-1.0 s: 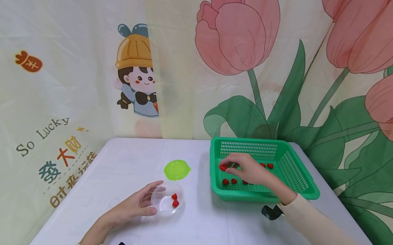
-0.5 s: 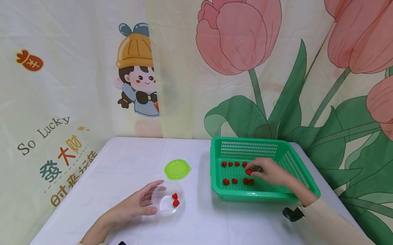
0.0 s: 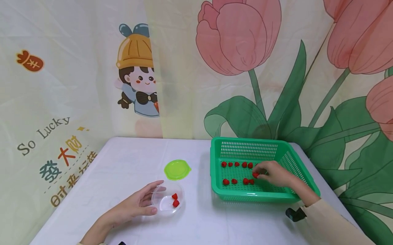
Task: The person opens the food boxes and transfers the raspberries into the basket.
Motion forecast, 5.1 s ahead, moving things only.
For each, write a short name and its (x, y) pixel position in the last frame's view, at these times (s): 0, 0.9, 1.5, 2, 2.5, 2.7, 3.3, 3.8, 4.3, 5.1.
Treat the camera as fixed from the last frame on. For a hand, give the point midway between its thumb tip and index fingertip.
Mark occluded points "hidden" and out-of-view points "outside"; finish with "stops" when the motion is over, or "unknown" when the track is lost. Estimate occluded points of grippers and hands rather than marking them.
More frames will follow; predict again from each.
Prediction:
right hand: (243, 174) (245, 179) (245, 179) (245, 180) (244, 179) (244, 178) (231, 168) (193, 172) (169, 184) (162, 196)

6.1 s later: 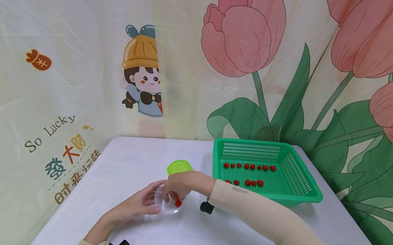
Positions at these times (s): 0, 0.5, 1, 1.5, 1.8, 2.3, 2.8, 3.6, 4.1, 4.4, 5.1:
red raspberry: (178, 203) (178, 203) (176, 204) (175, 204) (175, 201) (190, 186) (224, 172) (263, 175) (268, 179) (268, 180) (267, 183)
right hand: (165, 201) (165, 203) (164, 205) (164, 204) (164, 199) (179, 185) (212, 171) (251, 174) (255, 177) (255, 178) (254, 181)

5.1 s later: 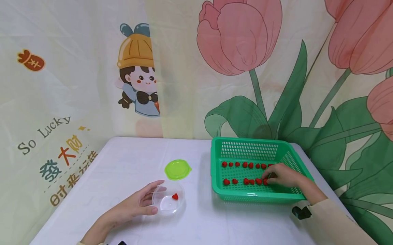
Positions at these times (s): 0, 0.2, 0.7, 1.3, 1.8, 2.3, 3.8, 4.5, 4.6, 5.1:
right hand: (252, 179) (252, 180) (252, 179) (250, 171) (229, 166) (196, 171) (163, 195) (163, 197) stops

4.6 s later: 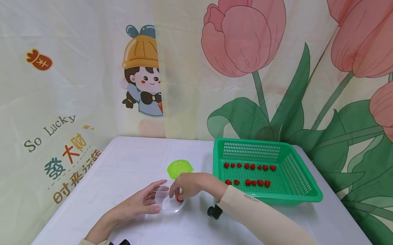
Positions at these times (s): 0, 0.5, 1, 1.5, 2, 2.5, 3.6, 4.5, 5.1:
red raspberry: (179, 199) (178, 198) (180, 203) (179, 204) (179, 204) (183, 191) (249, 171) (275, 180) (274, 184)
right hand: (166, 197) (168, 199) (169, 202) (169, 203) (169, 201) (173, 189) (236, 171) (262, 177) (261, 181)

